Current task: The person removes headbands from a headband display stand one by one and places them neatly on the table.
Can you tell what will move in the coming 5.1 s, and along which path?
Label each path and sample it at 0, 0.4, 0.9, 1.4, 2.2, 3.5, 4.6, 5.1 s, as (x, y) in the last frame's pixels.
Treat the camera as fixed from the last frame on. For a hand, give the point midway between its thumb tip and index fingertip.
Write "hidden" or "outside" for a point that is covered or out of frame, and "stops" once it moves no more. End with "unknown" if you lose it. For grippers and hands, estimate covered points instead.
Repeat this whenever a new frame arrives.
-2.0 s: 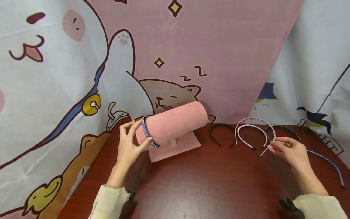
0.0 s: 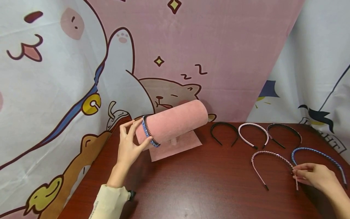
right hand: (301, 170) (305, 168) (307, 166) (305, 161) (291, 156) (233, 142) (167, 149) (160, 150)

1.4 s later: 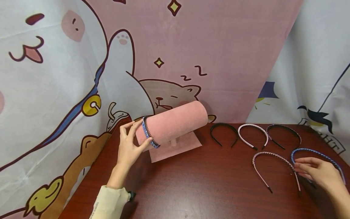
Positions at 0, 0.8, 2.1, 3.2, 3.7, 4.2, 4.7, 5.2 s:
blue rhinestone headband: (145, 128) (145, 128) (145, 128) (145, 128) (149, 131) (154, 128) (161, 123) (166, 118)
right hand: (305, 161) (291, 156) (232, 143) (167, 150) (160, 151) (162, 147) (174, 140) (180, 135)

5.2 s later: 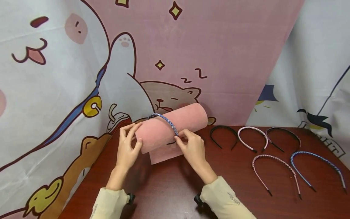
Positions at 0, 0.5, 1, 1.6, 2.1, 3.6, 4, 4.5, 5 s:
blue rhinestone headband: (166, 119) (181, 113) (195, 107) (204, 101) (208, 99) (229, 92) (242, 95) (248, 100) (246, 108)
right hand: (180, 137) (194, 132) (207, 128) (217, 125) (222, 123) (243, 120) (258, 122) (264, 127) (263, 133)

